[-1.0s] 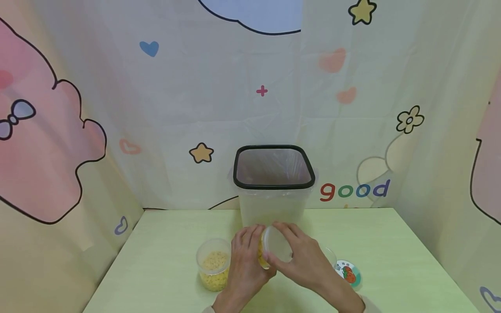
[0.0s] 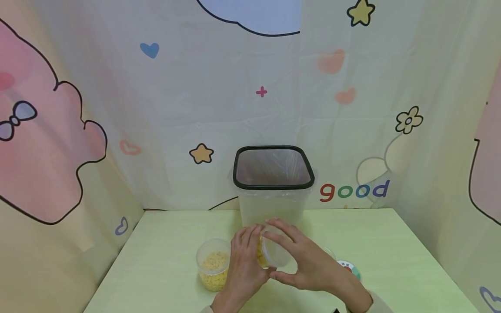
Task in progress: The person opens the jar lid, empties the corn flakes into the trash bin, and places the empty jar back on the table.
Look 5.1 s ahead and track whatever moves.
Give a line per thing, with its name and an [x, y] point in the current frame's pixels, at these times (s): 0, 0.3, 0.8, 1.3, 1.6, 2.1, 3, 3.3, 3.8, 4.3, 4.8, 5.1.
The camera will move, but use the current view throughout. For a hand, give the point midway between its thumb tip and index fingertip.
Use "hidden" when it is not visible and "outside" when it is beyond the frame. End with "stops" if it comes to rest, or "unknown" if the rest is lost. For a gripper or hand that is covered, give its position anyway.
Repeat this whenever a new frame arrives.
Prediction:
right hand: [267, 247] [269, 234] [273, 225] [270, 232] [269, 237] [271, 245] [269, 224] [268, 228] [267, 241] [269, 246] [272, 221] [271, 223]

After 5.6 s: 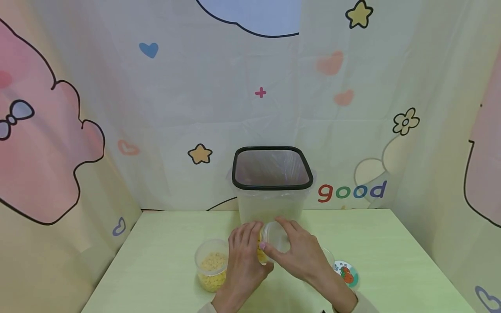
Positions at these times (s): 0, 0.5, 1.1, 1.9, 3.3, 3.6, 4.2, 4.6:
clear plastic corn flake jar: [258, 242] [257, 243] [256, 243] [251, 238] [241, 235] stops
translucent round jar lid: [276, 240] [276, 243] [276, 245] [290, 244] [279, 261] [277, 264] [277, 266] [280, 267]
left hand: [268, 238] [267, 237] [268, 240] [255, 231] [246, 228] stops
right hand: [268, 226] [266, 233] [267, 243] [280, 243] [270, 259] [269, 262] [269, 265] [271, 266]

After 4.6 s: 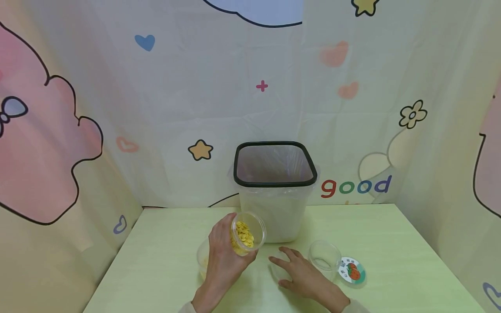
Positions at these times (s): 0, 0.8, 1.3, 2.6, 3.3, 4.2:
clear plastic corn flake jar: [245, 234] [244, 235] [243, 234] [241, 221] [237, 203] [236, 177]
left hand: [249, 227] [248, 228] [246, 228] [246, 216] [240, 199] [239, 175]
right hand: [274, 263] [273, 265] [270, 260] [274, 241] [284, 210] [293, 177]

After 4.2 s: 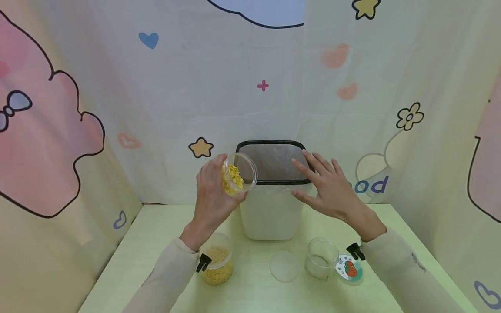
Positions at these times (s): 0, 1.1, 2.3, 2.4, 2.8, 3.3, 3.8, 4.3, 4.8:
clear plastic corn flake jar: [236, 175] [238, 155] [239, 144] [240, 144] [242, 142] [248, 139] stops
left hand: [240, 173] [243, 154] [244, 143] [244, 142] [247, 142] [253, 140] [256, 138] stops
right hand: [292, 175] [294, 159] [300, 156] [301, 156] [304, 157] stops

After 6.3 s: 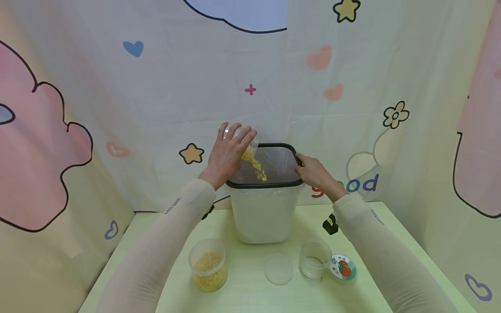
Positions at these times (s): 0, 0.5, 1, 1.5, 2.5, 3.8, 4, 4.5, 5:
clear plastic corn flake jar: [241, 142] [241, 142] [243, 143] [243, 143] [245, 144] [248, 145] [248, 146] [249, 148] [251, 150]
left hand: [249, 143] [249, 145] [250, 146] [249, 145] [249, 150] [251, 153] [251, 154] [253, 157] [254, 158]

